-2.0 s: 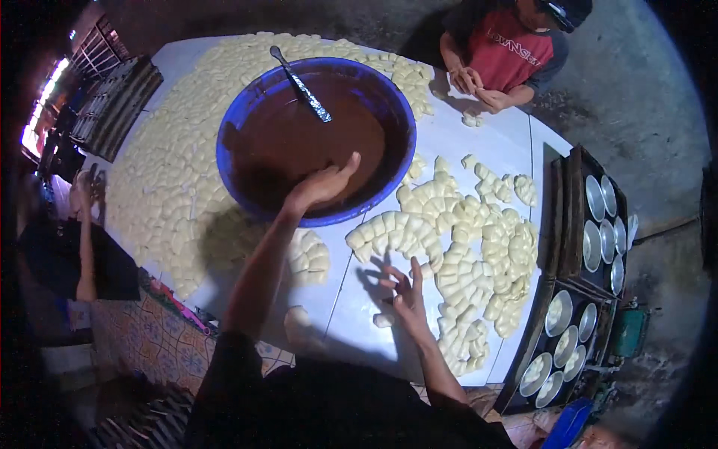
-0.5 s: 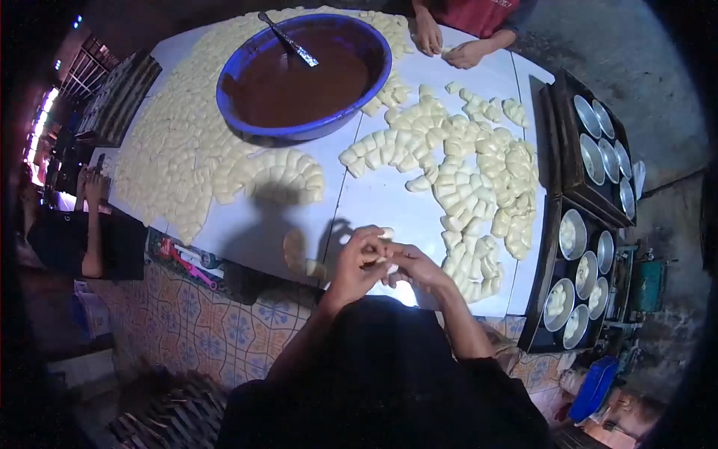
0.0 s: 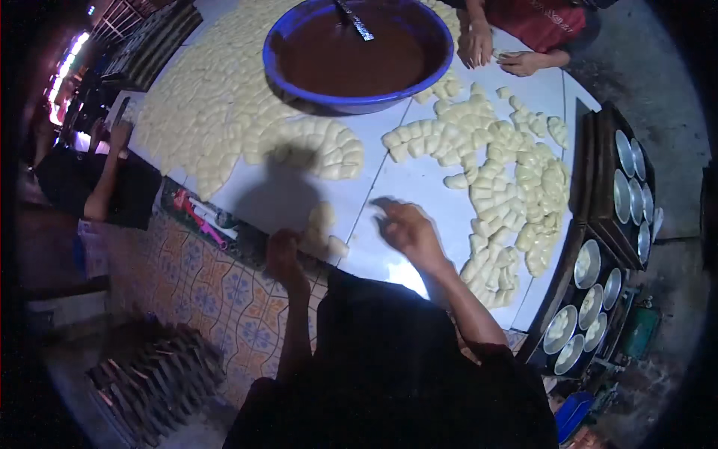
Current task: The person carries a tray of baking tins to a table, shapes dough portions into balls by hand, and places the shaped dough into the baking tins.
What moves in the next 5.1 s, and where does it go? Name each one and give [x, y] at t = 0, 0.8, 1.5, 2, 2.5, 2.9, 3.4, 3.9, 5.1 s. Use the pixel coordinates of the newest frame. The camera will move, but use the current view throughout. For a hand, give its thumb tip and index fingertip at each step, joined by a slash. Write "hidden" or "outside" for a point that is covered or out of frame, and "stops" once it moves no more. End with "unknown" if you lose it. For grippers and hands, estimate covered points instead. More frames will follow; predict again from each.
dough portion: hidden [419, 228] [377, 90] [432, 185] [430, 227] [415, 239] [418, 224] stops
dough portion: hidden hidden hidden hidden hidden hidden [323, 221] [441, 211] [408, 91]
left hand: [297, 238]/[298, 232] [422, 234]/[420, 221] [399, 47]/[392, 74] [424, 163]/[433, 163] [438, 219]/[434, 218] [416, 234]/[414, 216] [321, 231]/[309, 217] [385, 229]/[373, 197] [411, 62]/[405, 97]
right hand: [393, 230]/[387, 219] [432, 223]/[425, 211] [441, 204]/[442, 169] [445, 188]/[441, 179] [435, 233]/[438, 216] [419, 233]/[411, 209] [372, 213]/[356, 191] [434, 225]/[436, 204] [453, 188]/[455, 167]

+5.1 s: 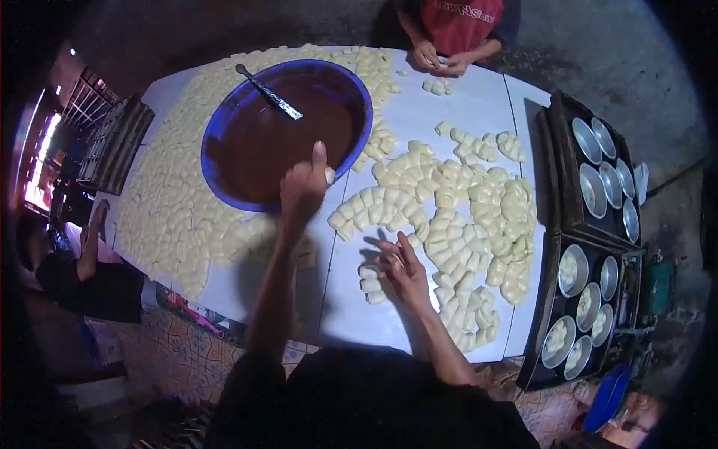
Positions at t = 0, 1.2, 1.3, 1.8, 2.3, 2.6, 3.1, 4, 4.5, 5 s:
dough portion: [329, 175] [378, 319] [386, 283] [382, 269] stops
dough portion: hidden hidden hidden [293, 305] [375, 295] [378, 297] [361, 195] [374, 268] [387, 313] [387, 282]
dough portion: hidden hidden hidden hidden [292, 323] [292, 323] [292, 323] [292, 323] [292, 323] [308, 307]
left hand: [319, 149]/[332, 177] [370, 326]/[358, 286] [349, 320]/[333, 288] [296, 321]/[276, 311] [331, 313]/[321, 296] [370, 300]/[371, 292] [294, 179]/[346, 173] [375, 286]/[372, 257] [388, 308]/[381, 301] [325, 305]/[316, 292]
right hand: [394, 261]/[396, 233] [382, 311]/[374, 292] [385, 290]/[383, 274] [309, 311]/[290, 299] [376, 305]/[374, 283] [389, 291]/[380, 274] [394, 305]/[395, 244] [385, 292]/[382, 275] [393, 305]/[395, 291] [397, 291]/[399, 277]

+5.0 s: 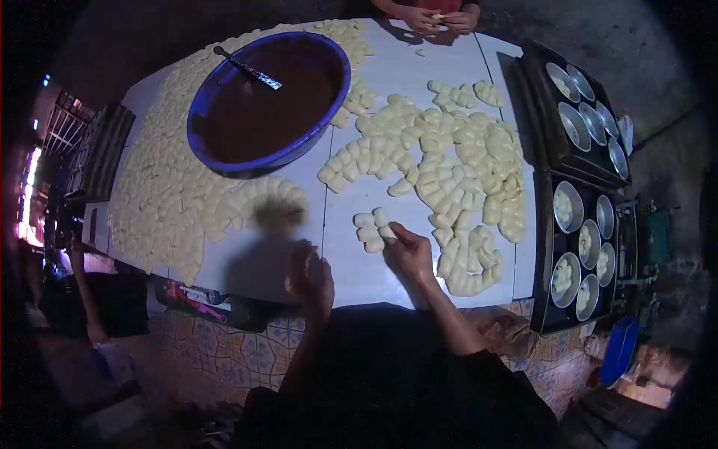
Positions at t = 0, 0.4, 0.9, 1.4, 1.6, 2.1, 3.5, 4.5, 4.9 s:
dough portion: [310, 265] [292, 284] [351, 249] [335, 123] [305, 138] [376, 198] hidden hidden hidden
cluster of dough balls: hidden hidden hidden hidden hidden hidden [364, 236] [605, 216] [591, 206]
left hand: [327, 258]/[317, 245] [299, 280]/[291, 266] [349, 256]/[346, 246] [293, 107]/[327, 114] [303, 92]/[308, 130] [364, 193]/[367, 191] [334, 241]/[323, 233] [384, 240]/[380, 232] [392, 232]/[395, 240]
right hand: [398, 239]/[398, 225] [379, 248]/[372, 227] [357, 245]/[350, 228] [405, 221]/[386, 183] [392, 210]/[383, 186] [384, 212]/[386, 200] [369, 238]/[342, 221] [600, 215]/[602, 207] [605, 203]/[607, 205]

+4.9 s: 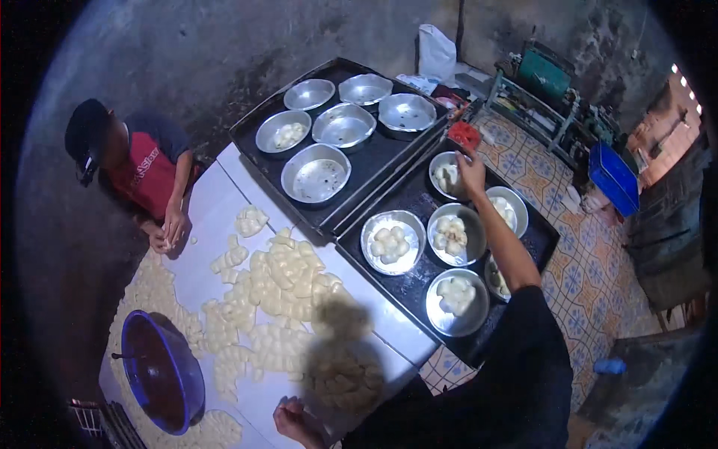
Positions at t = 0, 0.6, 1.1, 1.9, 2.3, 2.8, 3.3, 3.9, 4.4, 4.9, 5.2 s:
black tray of round baking tins: [337, 135] [354, 130] [438, 225] [475, 254] stops
slab of joined dough portions: [219, 429] [219, 429] [219, 429] [219, 429] [219, 429] [219, 429] [218, 429] [215, 428] outside outside outside
cluster of dough balls: [448, 176] [467, 176] hidden hidden hidden hidden hidden hidden hidden hidden hidden
small dough piece: hidden hidden hidden hidden [221, 399] [230, 394] [257, 413] stops
dough portion: hidden hidden hidden hidden hidden hidden hidden hidden hidden [297, 402] [288, 419]
left hand: [281, 405]/[290, 404] [293, 370]/[295, 365] [367, 345]/[353, 322] [362, 380]/[355, 364] [281, 425]/[277, 420] [263, 440]/[258, 437] [212, 434]/[205, 436] [214, 427]/[209, 430] outside [314, 429]/[297, 415] [298, 423]/[286, 412]
right hand: [458, 154]/[465, 148] [393, 151]/[422, 137] [523, 264]/[535, 237] [548, 283]/[553, 265] [333, 375]/[319, 366] [241, 400]/[239, 391] [238, 419]/[236, 404] [219, 417]/[219, 404] [280, 431]/[270, 418] [305, 391]/[299, 384] [292, 413]/[288, 407]

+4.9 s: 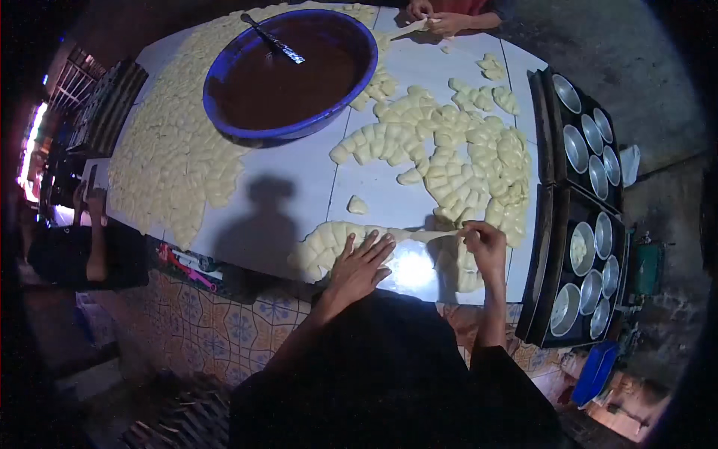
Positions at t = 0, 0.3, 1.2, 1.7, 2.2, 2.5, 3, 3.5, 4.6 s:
dough portion: [432, 235] [425, 241] [392, 200] [351, 212] [365, 222] [406, 180] [330, 95] [369, 187] hidden
left hand: [388, 269]/[392, 244] [411, 252]/[413, 232] [382, 199]/[392, 181] [340, 216]/[342, 200] [366, 222]/[367, 216] [311, 175]/[383, 162] [332, 81]/[325, 98] [365, 196]/[366, 185] [327, 233]/[323, 225]
right hand: [462, 234]/[459, 224] [443, 239]/[442, 232] [400, 230]/[409, 192] [398, 239]/[405, 207] [374, 218]/[368, 192] [390, 208]/[379, 172] [411, 180]/[413, 160] [384, 207]/[380, 188] [387, 214]/[382, 194]

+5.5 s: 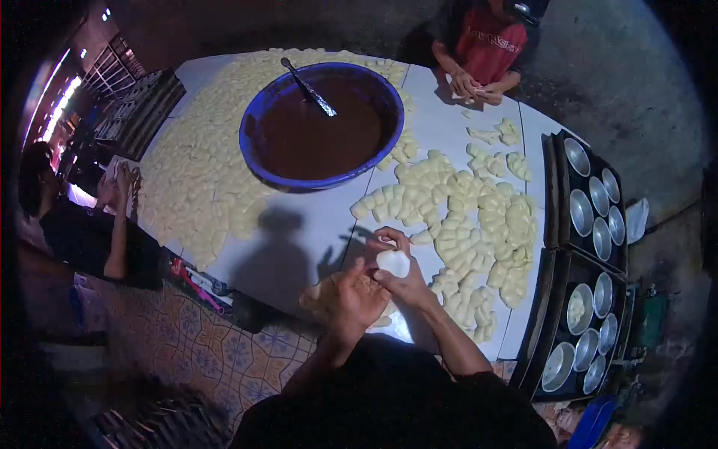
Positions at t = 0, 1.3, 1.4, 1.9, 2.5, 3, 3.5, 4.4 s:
dough portion: [393, 264] [387, 247] [392, 255] [396, 284] [401, 282] hidden hidden hidden
dough portion: hidden hidden hidden hidden hidden [361, 287] [415, 274] [355, 149]
left hand: [341, 261]/[380, 252] [358, 244]/[373, 236] [368, 254]/[380, 244] [394, 286]/[393, 282] [381, 296]/[371, 268] [356, 297]/[351, 274] [384, 289]/[384, 264] [352, 130]/[355, 154]
right hand: [376, 278]/[380, 234] [407, 268]/[419, 238] [393, 277]/[403, 249] [400, 285]/[397, 274] [400, 286]/[392, 269] [394, 282]/[386, 267] [410, 279]/[415, 260] [429, 243]/[416, 214]

